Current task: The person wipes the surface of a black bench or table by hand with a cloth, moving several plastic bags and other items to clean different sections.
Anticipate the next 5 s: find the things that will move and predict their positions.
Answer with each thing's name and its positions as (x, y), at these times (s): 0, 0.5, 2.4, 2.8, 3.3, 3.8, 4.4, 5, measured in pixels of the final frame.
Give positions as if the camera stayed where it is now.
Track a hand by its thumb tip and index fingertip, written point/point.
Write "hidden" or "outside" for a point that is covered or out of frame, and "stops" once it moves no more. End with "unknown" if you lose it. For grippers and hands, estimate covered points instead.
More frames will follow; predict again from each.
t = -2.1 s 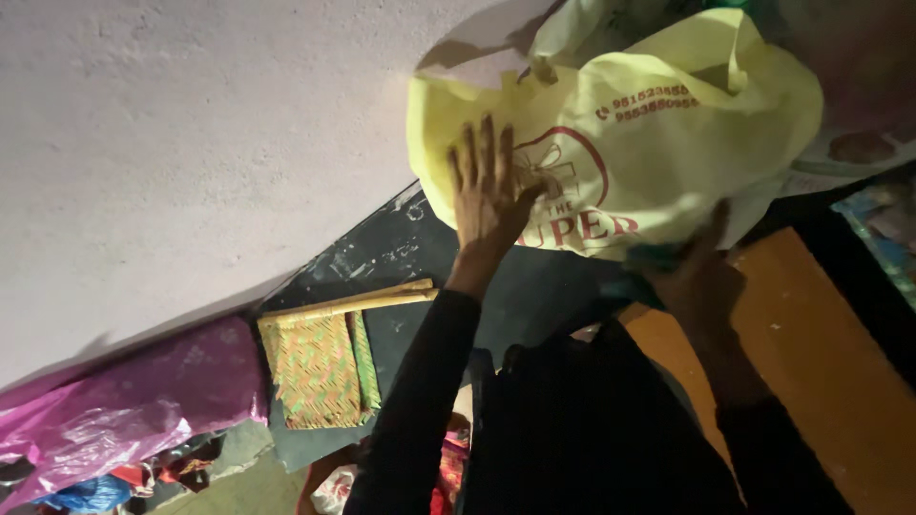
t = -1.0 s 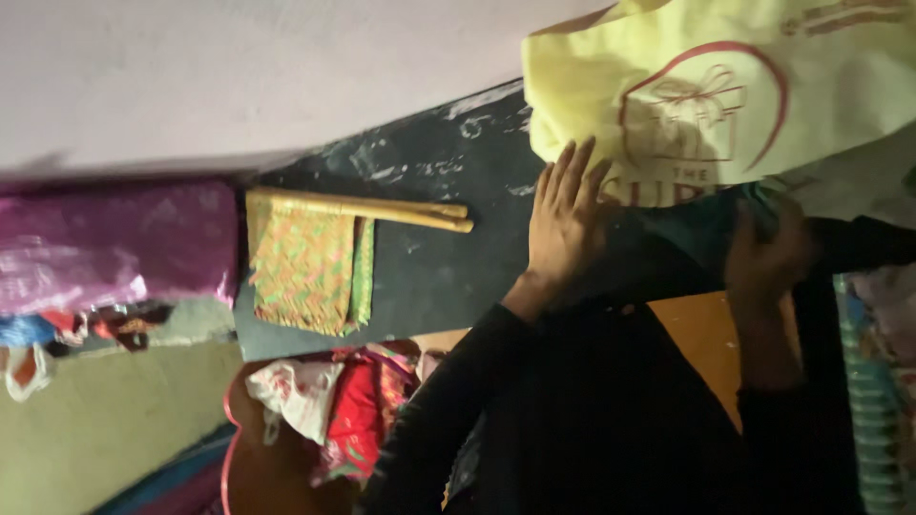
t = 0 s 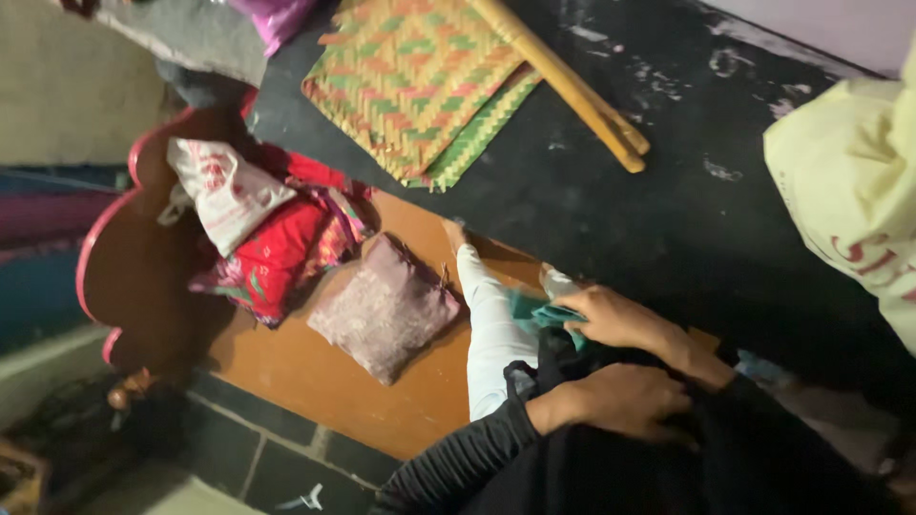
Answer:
teal cleaning cloth: (548, 316) (524, 208) (256, 110) (272, 102) (287, 88) (447, 136) (657, 233) (705, 219)
large pink plastic bag: (275, 17) hidden outside outside outside outside outside outside
left hand: (692, 449)/(685, 423) (620, 438)/(619, 401) (268, 125)/(250, 109) (282, 112)/(267, 97) (305, 95)/(282, 62) (467, 160)/(424, 70) (669, 265)/(679, 161) (747, 243)/(780, 114)
right hand: (571, 316)/(564, 293) (529, 233)/(524, 215) outside outside outside outside outside (831, 307)/(899, 291)

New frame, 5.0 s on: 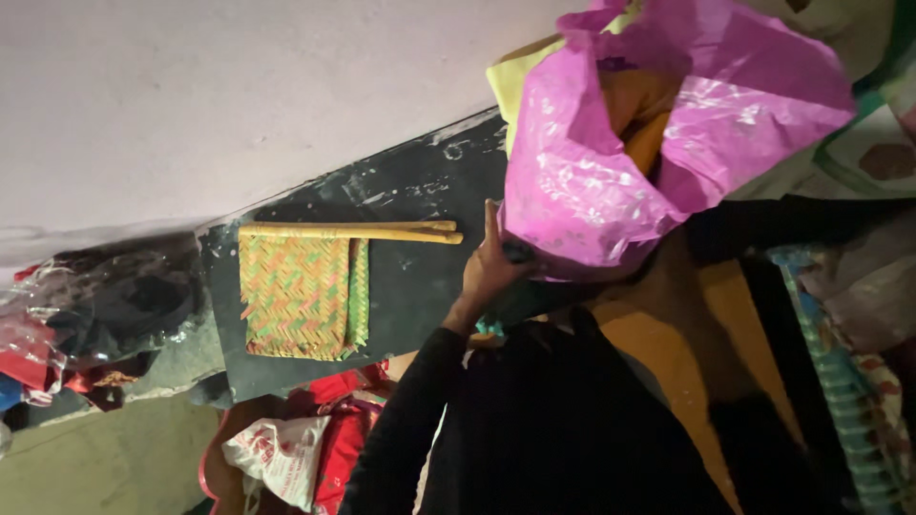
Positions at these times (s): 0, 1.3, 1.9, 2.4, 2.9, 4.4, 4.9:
teal cleaning cloth: (508, 272) (550, 242) (529, 232) (448, 313) (398, 359) (348, 182) (323, 213)
large pink plastic bag: (651, 143) (666, 115) (667, 95) (628, 154) stops
pair of woven hand fans: (303, 293) (303, 293) (303, 293) (303, 293) (332, 272) stops
left hand: (542, 264)/(483, 195) (637, 195)/(575, 141) (534, 210)/(530, 216) (429, 305)/(438, 299) (387, 358)/(396, 352) (342, 347)/(320, 338) (328, 346)/(308, 330)
right hand: (603, 264)/(632, 219) (649, 196)/(715, 139) (586, 228)/(600, 200) (435, 269)/(421, 256) (442, 211)/(437, 203) (380, 179)/(375, 181) (326, 191)/(316, 189)

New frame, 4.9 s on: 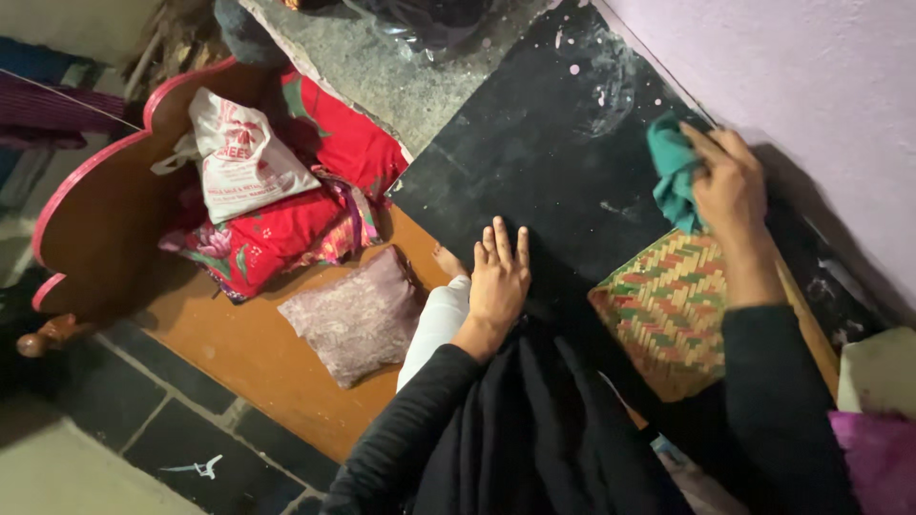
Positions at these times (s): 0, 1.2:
teal cleaning cloth: (674, 169) (707, 146)
right hand: (715, 166)/(711, 149) (686, 132)/(691, 141)

